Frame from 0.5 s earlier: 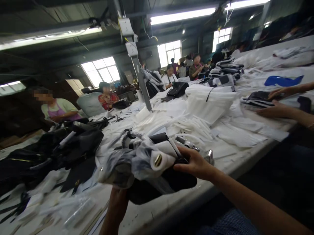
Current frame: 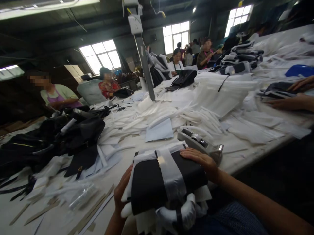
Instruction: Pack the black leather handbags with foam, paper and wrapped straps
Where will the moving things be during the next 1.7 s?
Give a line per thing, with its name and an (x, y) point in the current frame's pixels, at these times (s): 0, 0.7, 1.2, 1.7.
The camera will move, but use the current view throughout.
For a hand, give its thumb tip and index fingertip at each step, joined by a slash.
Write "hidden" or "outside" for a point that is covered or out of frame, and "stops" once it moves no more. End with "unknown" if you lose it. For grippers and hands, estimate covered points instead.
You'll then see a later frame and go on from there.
black handbag wrapped with foam and paper band: (166, 183) (162, 177) stops
left hand: (136, 188)/(133, 173) (144, 170)/(145, 159) (151, 182)/(153, 171) (154, 187)/(156, 171)
right hand: (190, 162)/(181, 156) (189, 159)/(176, 159) (186, 193)/(174, 177) (182, 186)/(171, 170)

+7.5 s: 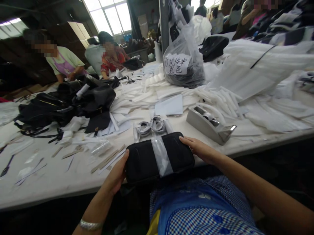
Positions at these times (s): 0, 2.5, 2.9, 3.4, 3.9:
black handbag wrapped with foam and paper band: (158, 153) (172, 143) (169, 144) (169, 138) (169, 135)
right hand: (181, 138)/(175, 139) (206, 127)/(198, 115) (202, 119)/(191, 104) (183, 98)/(175, 98) (193, 84)/(179, 82)

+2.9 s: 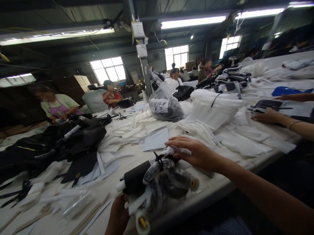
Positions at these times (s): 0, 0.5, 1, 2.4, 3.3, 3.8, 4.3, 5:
black handbag wrapped with foam and paper band: (155, 186) (155, 179) (155, 175) (157, 186) (158, 186) (162, 195) (161, 194) (159, 190)
left hand: (137, 201)/(132, 196) (135, 199)/(132, 189) (134, 200)/(132, 189) (134, 200)/(133, 183) (134, 197)/(132, 182) (134, 208)/(133, 194) (135, 201)/(135, 193) (138, 191)/(133, 179)
right hand: (176, 158)/(166, 145) (160, 141)/(154, 141) (162, 133)/(155, 130) (145, 158)/(151, 158) (167, 133)/(158, 148) (187, 144)/(171, 152) (178, 135)/(166, 142) (170, 170)/(168, 157)

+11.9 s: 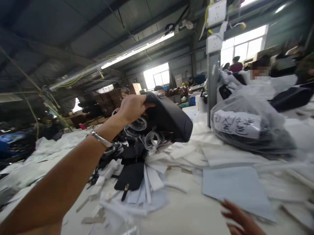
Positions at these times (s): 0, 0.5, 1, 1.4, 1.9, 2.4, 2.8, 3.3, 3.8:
black handbag with coiled wrapped straps: (162, 121) outside outside outside outside outside outside outside outside
left hand: (153, 105)/(149, 106) outside unknown

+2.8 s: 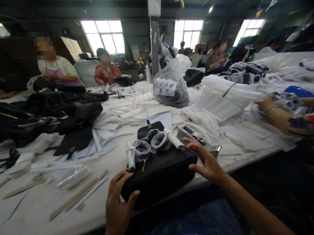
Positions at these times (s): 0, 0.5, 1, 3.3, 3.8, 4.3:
black handbag with coiled wrapped straps: (157, 166) (159, 172) (161, 175) (155, 132) (155, 132) (149, 168)
left hand: (136, 186)/(130, 174) (139, 185)/(132, 178) (140, 197)/(141, 170) unknown
right hand: (188, 164)/(186, 147) (185, 164)/(184, 159) (189, 179)/(177, 159) unknown

